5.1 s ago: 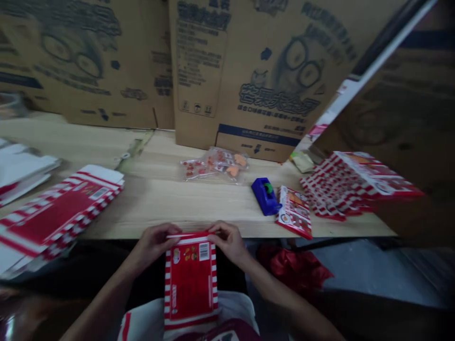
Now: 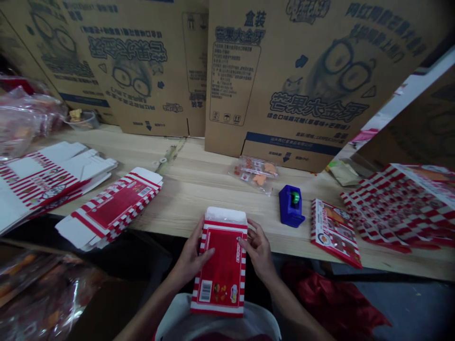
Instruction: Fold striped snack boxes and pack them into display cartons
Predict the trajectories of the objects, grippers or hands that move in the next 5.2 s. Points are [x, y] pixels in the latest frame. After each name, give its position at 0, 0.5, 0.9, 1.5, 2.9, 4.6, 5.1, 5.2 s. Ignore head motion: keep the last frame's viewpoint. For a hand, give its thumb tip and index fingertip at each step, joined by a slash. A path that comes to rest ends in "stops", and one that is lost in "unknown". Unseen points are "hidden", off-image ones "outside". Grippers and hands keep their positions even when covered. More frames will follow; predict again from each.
red striped snack box: [221, 265] [220, 284] [217, 287] [216, 285] [231, 287] [364, 214] [341, 225] [341, 225]
left hand: [213, 246]/[203, 217] [209, 241]/[209, 238] [206, 245]/[205, 250] [202, 244]/[200, 246] [224, 242]/[221, 241] unknown
right hand: [240, 238]/[246, 222] [238, 243]/[241, 234] [237, 248]/[231, 244] [232, 238]/[232, 243] [298, 222]/[299, 229] [377, 246]/[383, 244] [163, 186]/[165, 181] [132, 179]/[137, 177]

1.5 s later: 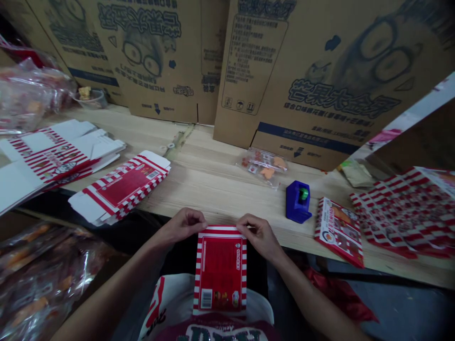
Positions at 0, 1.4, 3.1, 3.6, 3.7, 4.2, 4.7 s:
red striped snack box: [221, 269] [236, 273] [378, 217] [351, 225] stops
red striped snack box: [124, 186] [124, 186] [124, 186] [125, 184] [118, 182] [116, 185] [197, 206]
left hand: [209, 230]/[207, 232] [230, 230]/[227, 229] unknown
right hand: [238, 227]/[238, 231] [305, 218]/[305, 225] [387, 249]/[393, 249] [173, 170]/[174, 165] [143, 160]/[147, 159] [143, 158]/[150, 157] [211, 207]/[212, 193]

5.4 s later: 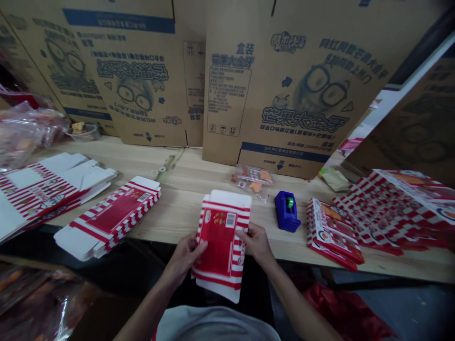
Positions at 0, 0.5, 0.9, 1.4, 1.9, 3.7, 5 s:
red striped snack box: [221, 243] [215, 269] [219, 277] [213, 286] [210, 281] [209, 254] [205, 216]
left hand: [209, 245]/[213, 241] [202, 234]/[199, 218] [204, 237]/[206, 235] [206, 243]/[203, 247] [203, 237]/[200, 239] [223, 218]/[220, 219] [195, 246]/[202, 208]
right hand: [235, 231]/[234, 229] [234, 250]/[231, 244] [238, 235]/[234, 231] [235, 245]/[230, 245] [228, 238]/[232, 240] [281, 227]/[278, 231] [266, 168]/[265, 170]

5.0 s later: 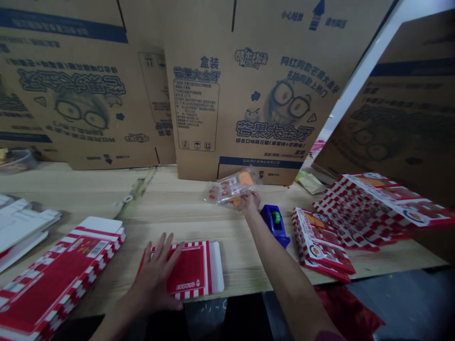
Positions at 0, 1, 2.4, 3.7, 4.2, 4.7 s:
red striped snack box: [181, 270] [178, 275] outside outside outside [216, 340]
clear snack packet: [233, 186] [231, 258] hidden hidden hidden hidden
left hand: [176, 302]/[181, 246] [189, 309]/[188, 254] [196, 308]/[193, 296] [199, 307]/[196, 307] [205, 304]/[200, 304] [207, 304]/[206, 309]
right hand: [247, 184]/[246, 185] [240, 237]/[244, 226] [227, 299]/[227, 293] [271, 252]/[269, 249] [287, 240]/[284, 242] [282, 249]/[282, 256]

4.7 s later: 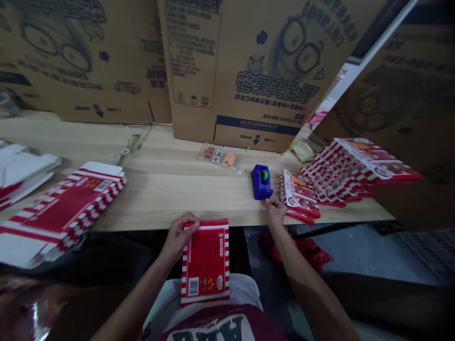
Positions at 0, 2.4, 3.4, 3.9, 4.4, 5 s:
red striped snack box: [205, 260] [305, 191] stops
red striped snack box: [60, 208] [27, 204] [169, 247] [183, 262] [187, 258] [187, 260]
left hand: [199, 223]/[198, 228] [103, 205]/[64, 184] [170, 224]/[173, 226] [172, 225]/[170, 207] [181, 218]/[178, 211] [182, 218]/[181, 220]
right hand: [264, 196]/[264, 203] [72, 167]/[81, 168] [198, 217]/[198, 215] [208, 227]/[207, 213] [212, 214]/[210, 201] [207, 216]/[208, 211]

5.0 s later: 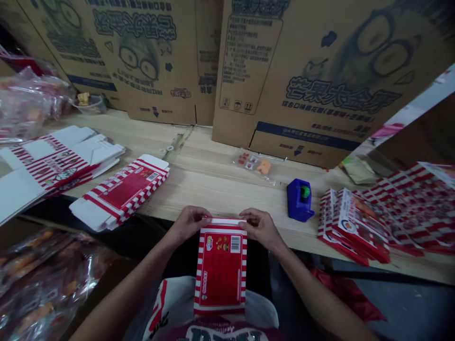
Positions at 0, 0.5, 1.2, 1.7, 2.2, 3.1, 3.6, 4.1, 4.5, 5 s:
red striped snack box: [222, 268] [223, 272] [228, 264] [229, 257] [214, 248] [223, 233] [209, 203] [205, 202] [202, 204] [205, 212]
clear snack packet: [255, 164] [255, 164] [255, 164] [255, 164] [255, 164] [255, 164] [256, 159] [266, 164] [256, 213] [251, 214]
left hand: [214, 221]/[212, 222] [215, 227]/[212, 232] [219, 232]/[217, 231] [224, 230]/[220, 223] [221, 206]/[217, 202] [217, 193]/[213, 192] [195, 210]/[189, 189] [208, 220]/[210, 188] [211, 221]/[210, 189] [209, 233]/[215, 198]
right hand: [238, 224]/[239, 219] [240, 234]/[242, 235] [250, 237]/[247, 234] [312, 205]/[313, 209] [309, 216]/[305, 222] [239, 188]/[241, 194] [269, 157]/[267, 158] [283, 161]/[286, 162] [246, 188]/[240, 188] [262, 200]/[260, 190]

